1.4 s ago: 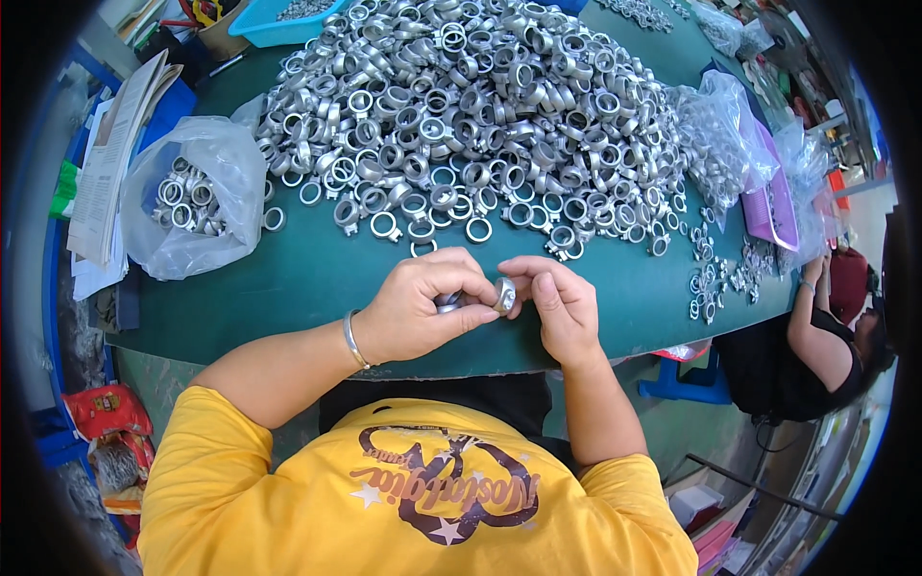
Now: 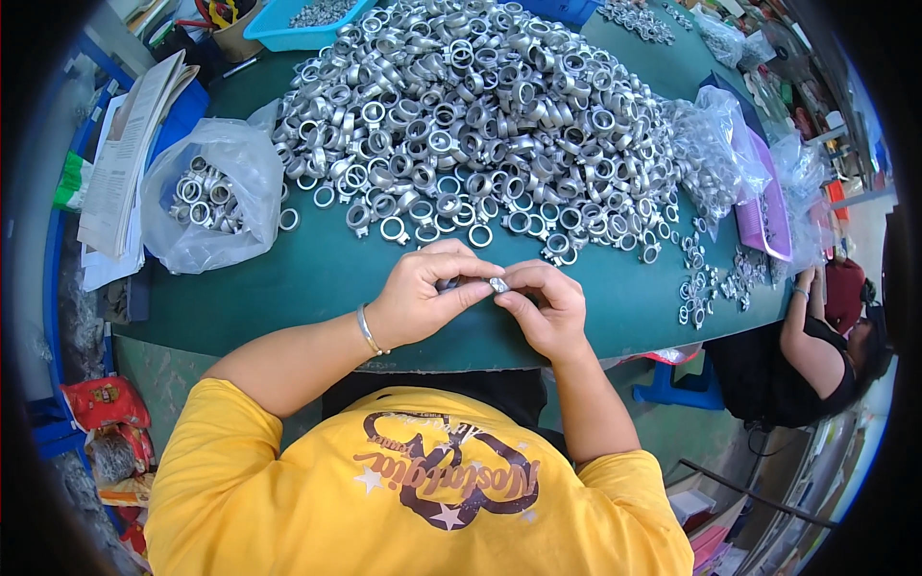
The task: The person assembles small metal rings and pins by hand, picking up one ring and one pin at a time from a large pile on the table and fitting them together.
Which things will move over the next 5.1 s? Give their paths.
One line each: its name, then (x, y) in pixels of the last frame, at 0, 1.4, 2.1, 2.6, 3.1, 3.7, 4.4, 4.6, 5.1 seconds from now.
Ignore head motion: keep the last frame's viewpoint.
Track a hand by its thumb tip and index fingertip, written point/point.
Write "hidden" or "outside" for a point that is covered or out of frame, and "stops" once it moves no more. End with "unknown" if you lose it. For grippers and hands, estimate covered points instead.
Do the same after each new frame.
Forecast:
small bunch of metal rings: (447, 285) hidden (421, 315) hidden hidden hidden hidden hidden hidden
silver metal ring: (498, 285) (478, 280) (454, 275) hidden hidden hidden hidden hidden hidden
silver metal ring: hidden hidden hidden (493, 245) (488, 305) (491, 303) (458, 292) (453, 289) (439, 283)
silver metal ring: hidden hidden hidden hidden hidden hidden hidden (522, 224) (477, 263)
left hand: (485, 291)/(497, 275) (464, 278)/(480, 262) (436, 279)/(458, 268) (168, 185)/(196, 169) (315, 239)/(318, 221) (478, 305)/(484, 284) (457, 260)/(479, 271) (464, 265)/(469, 270) (461, 258)/(471, 271)
right hand: (497, 295)/(505, 284) (480, 293)/(493, 284) (523, 251)/(524, 239) (487, 254)/(496, 250) (489, 323)/(517, 307) (496, 318)/(497, 308) (504, 297)/(499, 286) (528, 241)/(527, 230) (473, 283)/(496, 260)

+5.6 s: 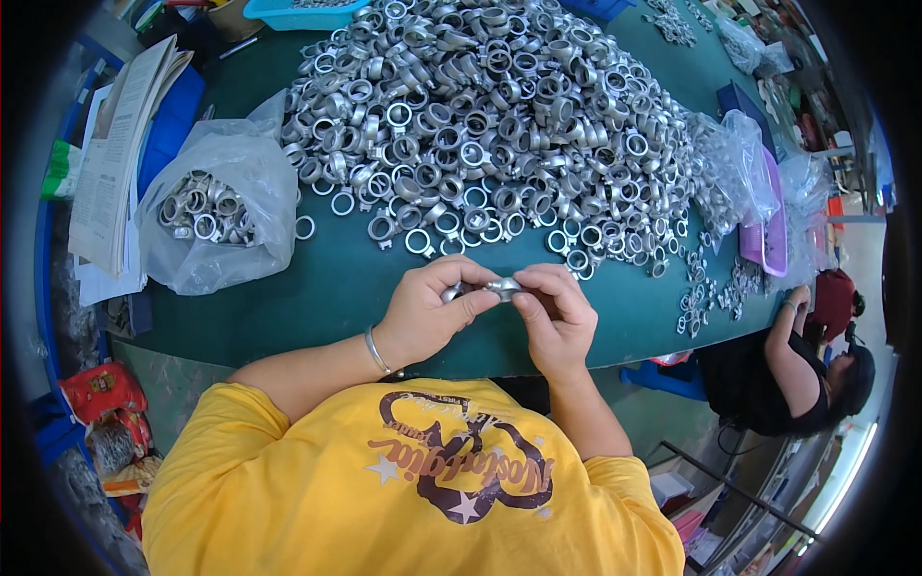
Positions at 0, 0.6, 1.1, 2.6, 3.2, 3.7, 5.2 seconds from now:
silver metal ring: (504, 288) (497, 295) (695, 202) hidden hidden hidden hidden
silver metal ring: hidden hidden hidden (504, 296) (466, 288) (504, 304) (509, 296)
left hand: (491, 295)/(494, 290) (492, 309)/(495, 290) (481, 292)/(479, 287) (493, 311)/(493, 300) (492, 297)/(495, 286) (483, 296)/(495, 258) (490, 311)/(496, 302)
right hand: (511, 297)/(519, 277) (506, 297)/(508, 283) (701, 207)/(698, 195) (503, 315)/(513, 284) (509, 306)/(515, 284) (503, 295)/(501, 275) (509, 310)/(510, 279)

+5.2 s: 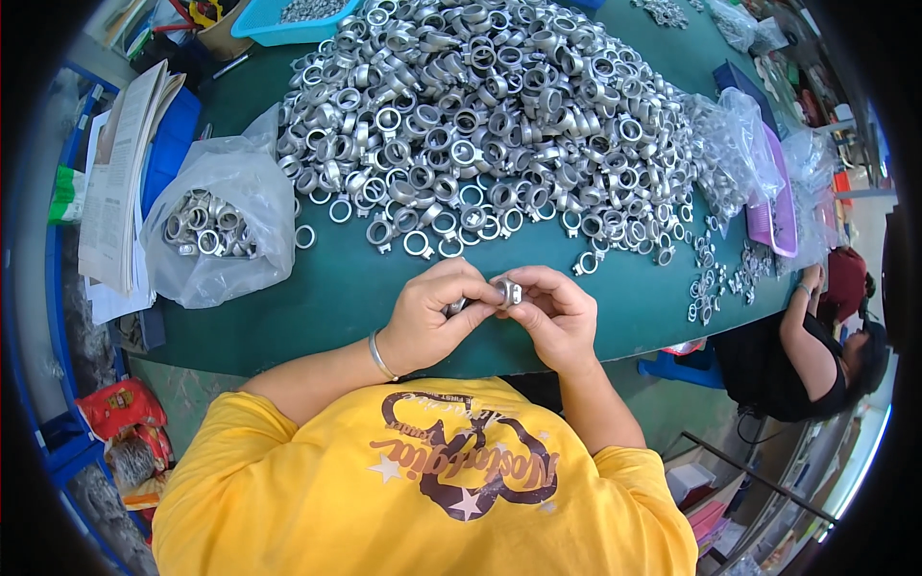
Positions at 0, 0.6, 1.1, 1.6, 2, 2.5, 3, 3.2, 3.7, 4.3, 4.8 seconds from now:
silver metal ring: (455, 307) (436, 279) (452, 305) (407, 288) hidden hidden hidden hidden hidden hidden hidden
silver metal ring: (510, 292) (544, 272) (475, 278) (388, 251) hidden hidden hidden hidden hidden hidden hidden
silver metal ring: hidden hidden hidden (510, 222) (524, 260) (509, 271) (501, 267) (503, 278) (446, 247) (443, 272) (449, 279)
silver metal ring: hidden hidden hidden hidden hidden hidden hidden hidden (513, 231) (495, 272) (500, 278)
left hand: (491, 308)/(496, 299) (471, 283)/(466, 274) (457, 251)/(489, 267) (407, 245)/(413, 239) (201, 195)/(193, 191) (486, 274)/(492, 248) (487, 281)/(485, 258) (500, 304)/(497, 264) (436, 226)/(452, 237) (485, 280)/(490, 258) (494, 298)/(493, 268)
right hand: (510, 306)/(510, 275) (559, 274)/(537, 237) (517, 273)/(500, 241) (517, 243)/(525, 233) (530, 278)/(563, 245) (526, 279)/(512, 253) (519, 269)/(499, 254) (508, 269)/(495, 258) (527, 244)/(521, 232) (507, 281)/(503, 264) (498, 274)/(484, 273)

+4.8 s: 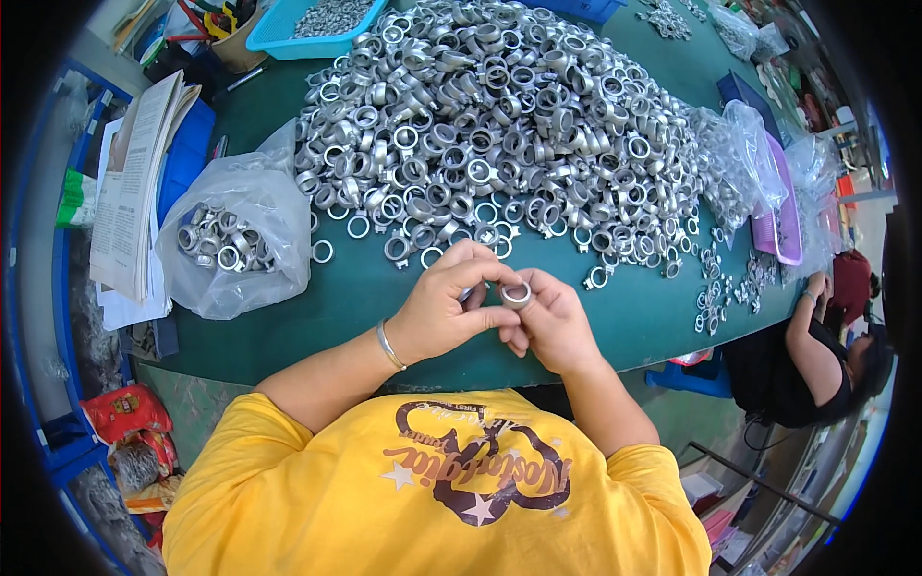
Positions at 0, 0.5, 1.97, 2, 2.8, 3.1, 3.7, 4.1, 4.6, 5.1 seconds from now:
silver metal ring: (465, 294) (427, 270) hidden hidden hidden hidden hidden hidden hidden hidden
silver metal ring: (514, 292) (439, 259) (451, 276) (454, 278) hidden hidden hidden hidden hidden hidden
silver metal ring: hidden (505, 249) (425, 248) (430, 250) (466, 297) (469, 307) (469, 309) (447, 280) (436, 265) (462, 286)
silver metal ring: hidden hidden (509, 268) (513, 268) (520, 292) (516, 294) (515, 296) (778, 176) hidden hidden
left hand: (509, 312)/(508, 283) (440, 242)/(454, 225) (458, 239)/(461, 246) (465, 244)/(465, 248) (507, 315)/(505, 289) (508, 315)/(505, 301) (506, 313)/(501, 301) (486, 280)/(476, 284) (471, 253)/(469, 261) (501, 290)/(496, 274)
right hand: (512, 289)/(499, 288) (503, 268)/(508, 253) (521, 258)/(525, 248) (523, 258)/(526, 248) (520, 287)/(503, 286) (515, 288)/(502, 283) (517, 290)/(504, 281) (777, 179)/(779, 165) (520, 230)/(530, 231) (518, 269)/(520, 252)

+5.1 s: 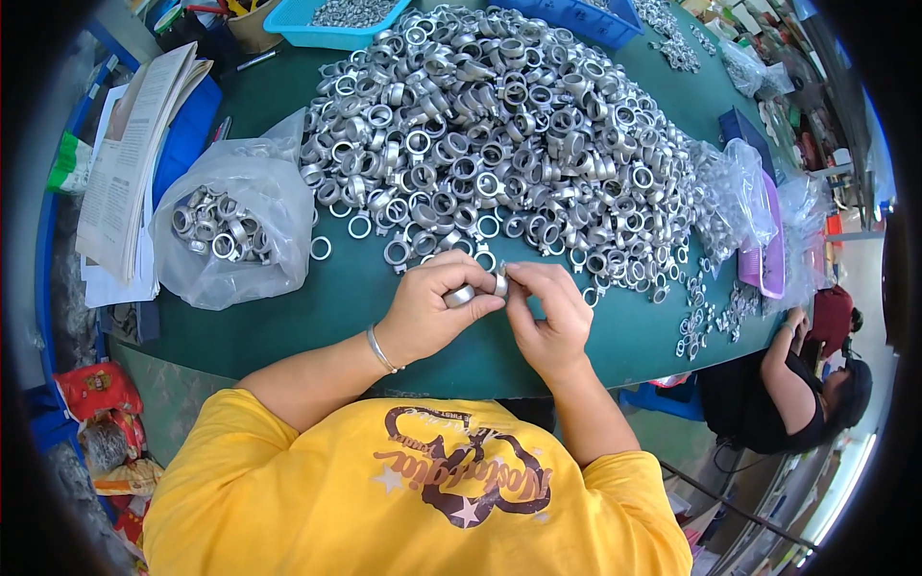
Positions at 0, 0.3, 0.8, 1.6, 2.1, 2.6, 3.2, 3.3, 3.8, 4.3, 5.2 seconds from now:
clear plastic bag of metal rings: (232, 223) (232, 223) (232, 223) (232, 223) (232, 223) (232, 223) (232, 223) (232, 223) (237, 217) (235, 217) (220, 176)
silver metal ring: (458, 295) (460, 311) (458, 291) (445, 270) (458, 301) (454, 284) (210, 245) (198, 225) hidden hidden hidden
silver metal ring: (500, 285) (506, 291) (520, 294) (495, 267) (508, 289) (512, 286) (243, 232) hidden hidden hidden hidden
silver metal ring: hidden hidden hidden hidden hidden hidden hidden (513, 239) (530, 282) (718, 257) hidden
left hand: (496, 303)/(493, 287) (495, 311)/(495, 299) (491, 300)/(495, 284) (483, 281)/(481, 269) (495, 308)/(494, 301) (484, 293)/(496, 276) (240, 224)/(237, 213) (219, 207)/(215, 195) (217, 201)/(217, 166) (266, 300)/(251, 274) (256, 217)/(246, 211)
right hand: (515, 283)/(519, 267) (504, 305)/(506, 270) (508, 303)/(529, 282) (498, 288)/(504, 278) (514, 297)/(510, 269) (509, 297)/(527, 289) (509, 249)/(506, 237) (510, 259)/(514, 249) (517, 294)/(567, 278) (705, 227)/(718, 231) (503, 270)/(501, 267)

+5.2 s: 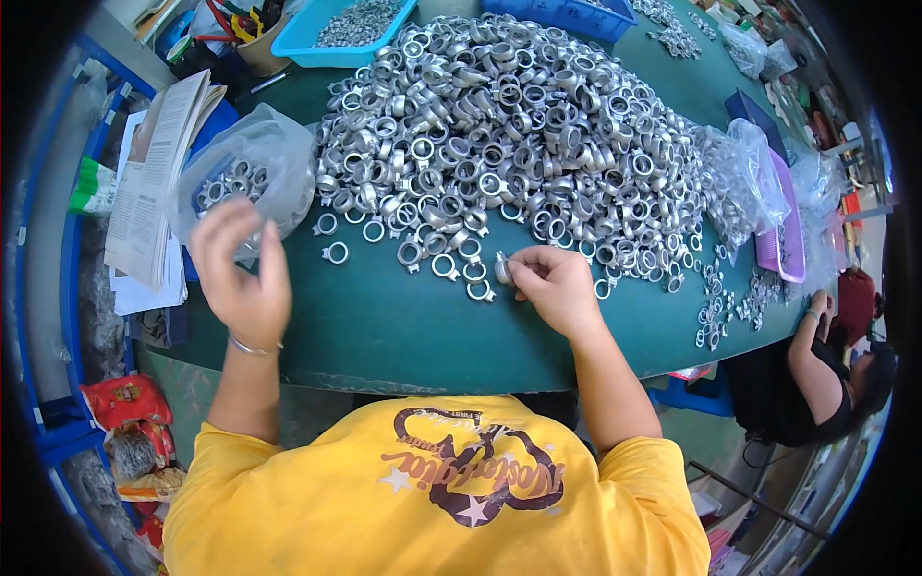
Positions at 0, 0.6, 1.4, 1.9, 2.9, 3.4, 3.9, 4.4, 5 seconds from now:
silver metal ring: (503, 268) (508, 297) (430, 268) (450, 278) (453, 296) (434, 285) (416, 262) (447, 283) hidden
silver metal ring: hidden hidden (472, 248) (492, 274) (493, 281) (780, 188) hidden hidden hidden
silver metal ring: (474, 271) (474, 271) (474, 271) (474, 271) (474, 271) (474, 271) (474, 271) (493, 279) (497, 291)
left hand: (274, 224)/(264, 218) (496, 317)/(491, 305) (430, 234)/(443, 251) (483, 280)/(484, 276) (482, 303)/(481, 290) (470, 285)/(466, 280) (443, 252)/(446, 249) (480, 287)/(476, 283) (487, 307)/(482, 296)
right hand: (513, 267)/(512, 264) (524, 284)/(511, 272) (488, 261)/(491, 250) (500, 287)/(497, 277) (497, 300)/(517, 269) (763, 190)/(786, 187) (521, 264)/(532, 253) (495, 274)/(503, 267) (508, 275)/(499, 267)

